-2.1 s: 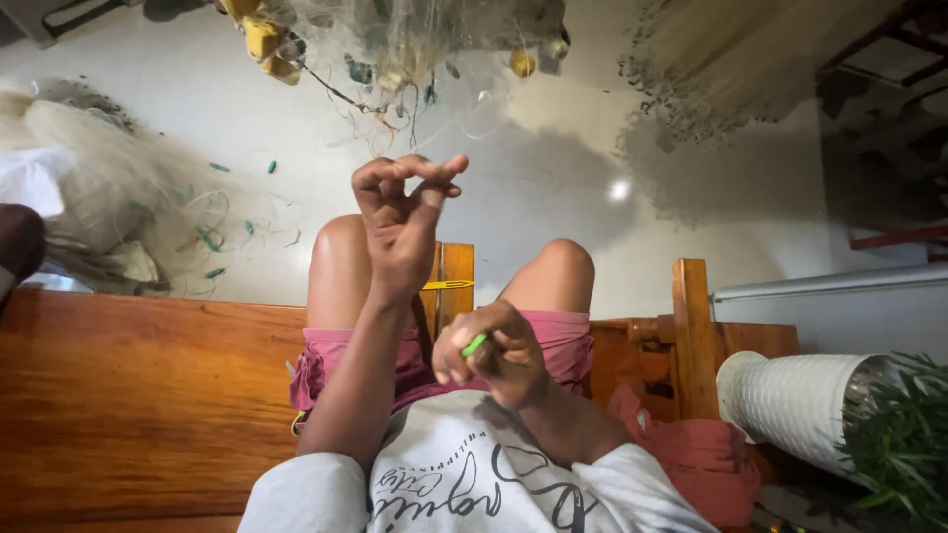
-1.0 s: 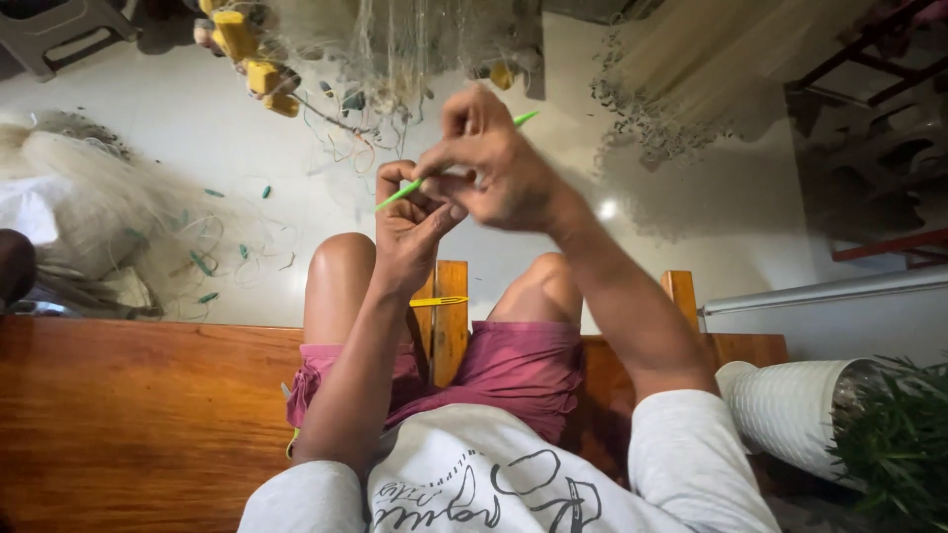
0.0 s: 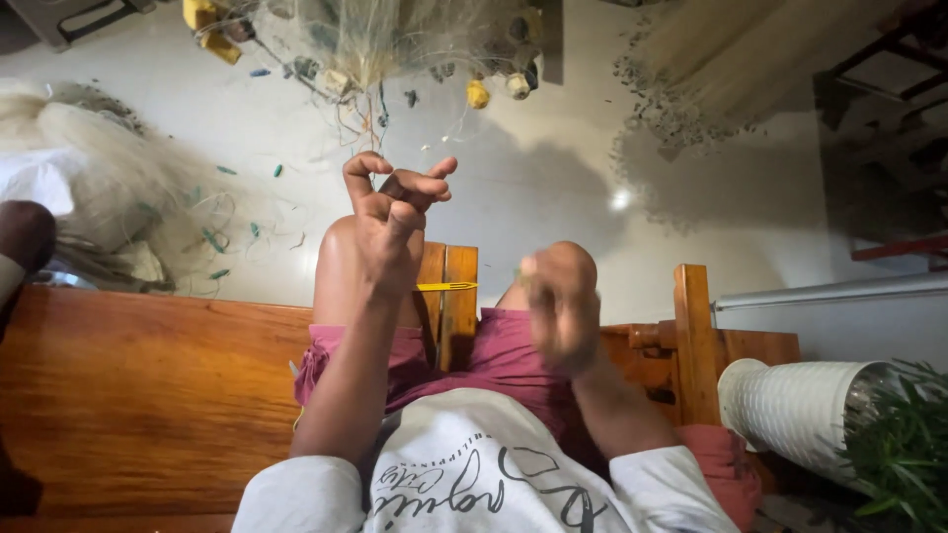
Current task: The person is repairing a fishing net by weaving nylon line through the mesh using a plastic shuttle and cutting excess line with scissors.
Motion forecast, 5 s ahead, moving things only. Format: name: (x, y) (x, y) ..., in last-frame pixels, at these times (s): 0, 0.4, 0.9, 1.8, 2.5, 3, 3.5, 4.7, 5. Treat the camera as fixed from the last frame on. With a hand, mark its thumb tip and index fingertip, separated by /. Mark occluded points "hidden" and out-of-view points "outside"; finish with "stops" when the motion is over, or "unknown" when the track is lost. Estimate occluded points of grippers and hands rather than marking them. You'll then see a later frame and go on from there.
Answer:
green plastic netting shuttle: (524, 277) (529, 168) (606, 156) (508, 371) (565, 383) (560, 393) (550, 371) (507, 131) (519, 133)
nylon fishing net with yellow floats: (370, 44) (386, 43) (402, 37) (399, 69) (388, 69) (419, 56) (431, 57) (418, 18) (427, 25)
left hand: (405, 206)/(384, 168) (414, 229)/(398, 168) (396, 174)/(411, 157) (434, 189)/(410, 181) (429, 211)/(398, 201) (459, 200)/(429, 210) (465, 179)/(453, 157) (482, 144)/(493, 147) (512, 136)/(522, 144)
right hand: (540, 285)/(527, 273) (501, 159)/(497, 150) (567, 158)/(586, 161) (487, 372)/(471, 366) (528, 382)/(513, 382) (528, 394)/(513, 395) (516, 366)/(499, 355) (514, 150)/(511, 99) (522, 140)/(522, 106)

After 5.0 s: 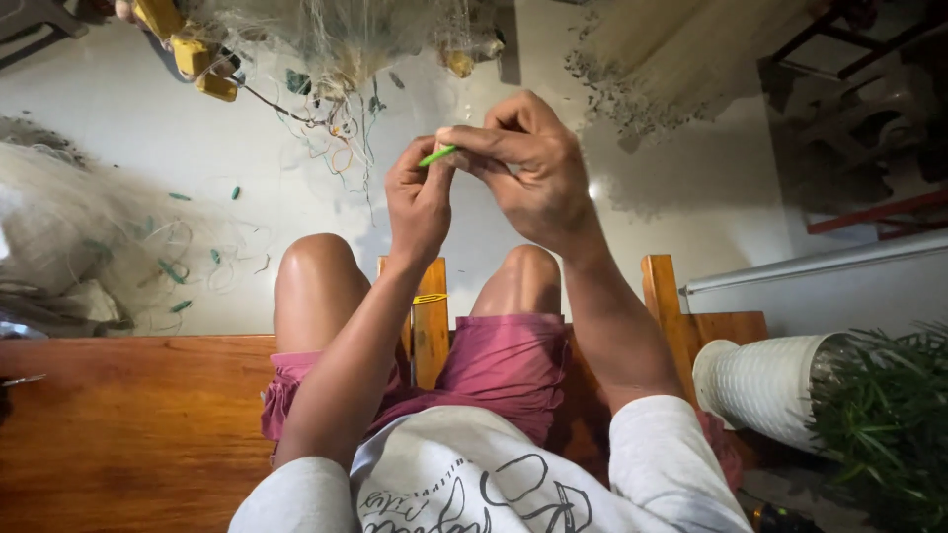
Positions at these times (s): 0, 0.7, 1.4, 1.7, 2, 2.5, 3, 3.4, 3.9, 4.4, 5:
green plastic netting shuttle: (450, 150) (597, 239) (553, 372) (496, 370) (516, 346) (459, 380) (410, 439) (490, 223) (411, 190) (439, 182) (467, 174)
nylon fishing net with yellow floats: (348, 44) (361, 81) (357, 90) (350, 83) (344, 79) (317, 71) (307, 67) (297, 70) (310, 65) (333, 45) (337, 48)
left hand: (450, 150)/(462, 158) (416, 156)/(433, 167) (391, 163)/(430, 167) (399, 164)/(451, 145) (417, 154)/(427, 148) (294, 201)/(312, 192) (387, 220)/(353, 208) (410, 223)/(360, 198) (434, 237)/(394, 200) (409, 199)/(358, 174) (382, 236)/(361, 180)
right hand: (455, 156)/(449, 123) (584, 255)/(590, 239) (509, 372)/(492, 366) (470, 373)/(462, 372) (493, 350)/(482, 349) (441, 388)/(426, 381) (414, 420)/(379, 425) (482, 230)/(476, 182) (406, 228)/(384, 154) outside (467, 183)/(470, 158)

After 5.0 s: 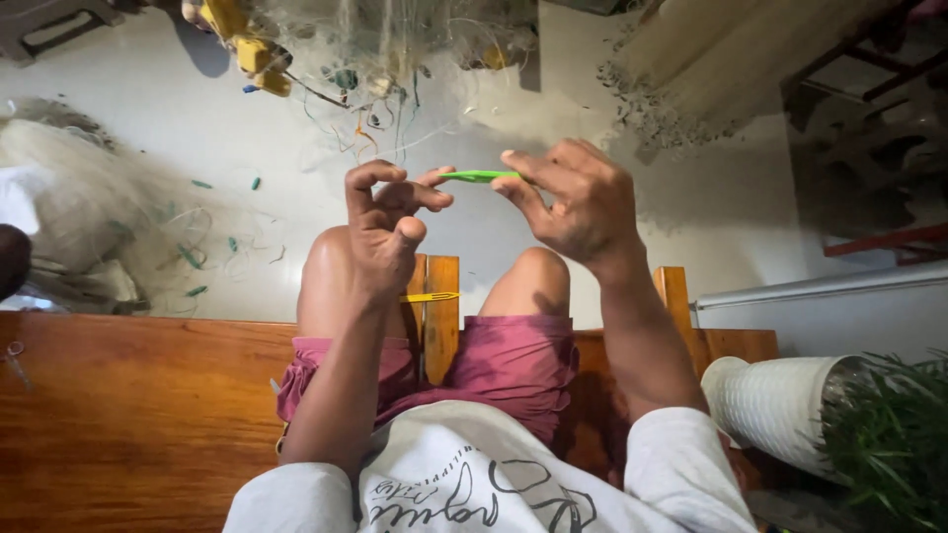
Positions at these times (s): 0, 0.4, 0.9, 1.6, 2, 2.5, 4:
green plastic netting shuttle: (501, 176) (460, 185) (521, 200) (451, 381) (432, 425) (497, 423) (477, 161)
nylon fishing net with yellow floats: (385, 47) (389, 46) (387, 56) (387, 60) (393, 68) (381, 71) (384, 42)
left hand: (415, 232)/(396, 177) (419, 217)/(419, 175) (388, 195)/(395, 179) (425, 201)/(407, 190) (430, 203)/(420, 196) (422, 215)/(414, 209) (477, 169)/(478, 151)
right hand: (500, 185)/(505, 161) (465, 204)/(459, 147) (502, 236)/(515, 194) (443, 383)/(424, 366) (410, 412)/(392, 365) (475, 416)/(450, 402) (489, 168)/(480, 129)

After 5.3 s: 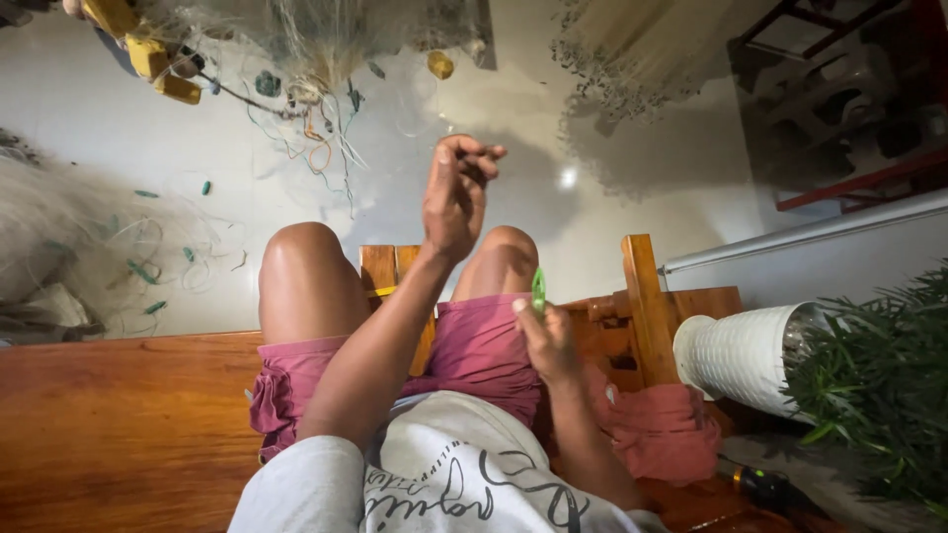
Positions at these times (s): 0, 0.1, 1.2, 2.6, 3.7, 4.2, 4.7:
green plastic netting shuttle: (538, 295) (535, 294) (454, 348) (511, 160) (443, 388) (432, 169) (624, 207)
nylon fishing net with yellow floats: (326, 44) (324, 43) (301, 36) (263, 48) (298, 26) (304, 27) (307, 37)
left hand: (436, 149)/(475, 143) (437, 146)/(484, 136) (334, 185)/(334, 166) (415, 218)/(366, 195) (321, 181)/(316, 154) (347, 207)/(340, 165) (336, 195)/(351, 170)
right hand: (520, 305)/(519, 330) (511, 306)/(512, 331) (424, 353)/(443, 375) (471, 176)/(472, 147) (472, 395)/(447, 410) (441, 168)/(427, 162) (596, 224)/(569, 206)

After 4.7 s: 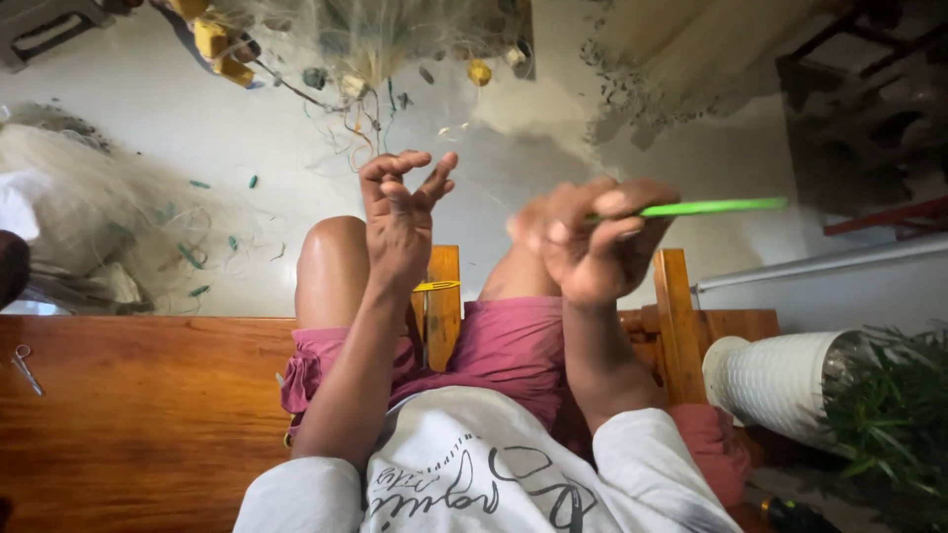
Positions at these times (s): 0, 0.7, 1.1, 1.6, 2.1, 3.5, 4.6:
green plastic netting shuttle: (667, 209) (441, 292) (437, 273) (419, 263) (451, 346) (472, 336) (466, 153)
nylon fishing net with yellow floats: (370, 41) (362, 52) (351, 48) (362, 48) (373, 61) (361, 60) (385, 45)
left hand: (385, 190)/(400, 167) (376, 205)/(398, 180) (379, 193)/(405, 169) (390, 195)/(415, 165) (397, 205)/(416, 186) (433, 193)/(422, 181) (477, 158)/(482, 162)
right hand: (637, 225)/(611, 207) (418, 293)/(397, 243) (408, 278)/(391, 210) (390, 264)/(374, 185) (426, 334)/(404, 306) (482, 391)/(435, 286) (481, 156)/(472, 134)

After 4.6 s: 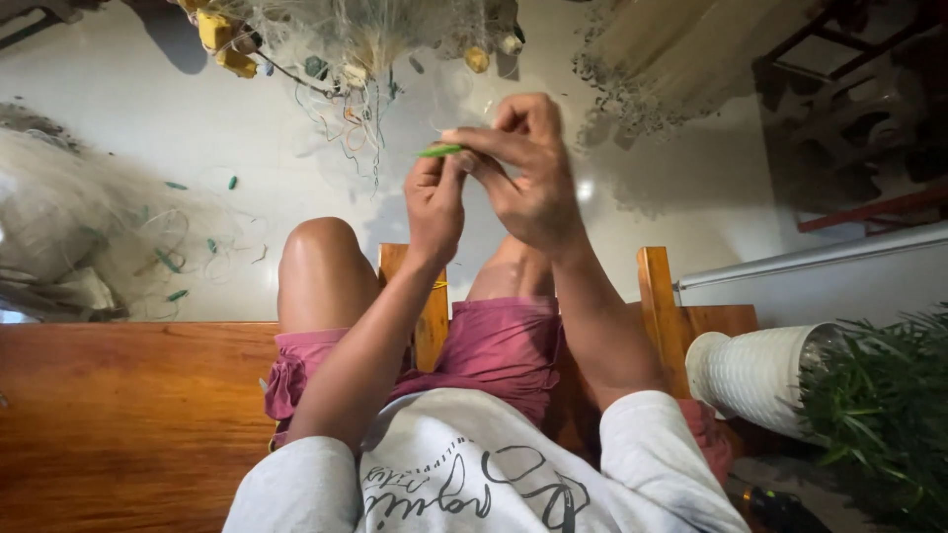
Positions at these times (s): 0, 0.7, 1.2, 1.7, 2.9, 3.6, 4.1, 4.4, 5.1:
green plastic netting shuttle: (450, 148) (540, 284) (489, 322) (530, 300) (563, 264) stops
nylon fishing net with yellow floats: (367, 38) (358, 56) (339, 50) (338, 46) (362, 51) (352, 57) (337, 53) (340, 49) (363, 48)
left hand: (461, 154)/(467, 158) (435, 157)/(453, 165) (432, 167)/(461, 162) (392, 142)/(423, 125) (403, 195)/(424, 173) (404, 210)/(424, 195) (411, 200)/(423, 180) (425, 190)/(436, 162) (410, 192)/(421, 182)
right hand: (466, 151)/(456, 130) (522, 295)/(527, 309) (471, 321)/(460, 314) (503, 307)/(491, 299) (532, 260)/(518, 253) (535, 270)/(521, 262) stops

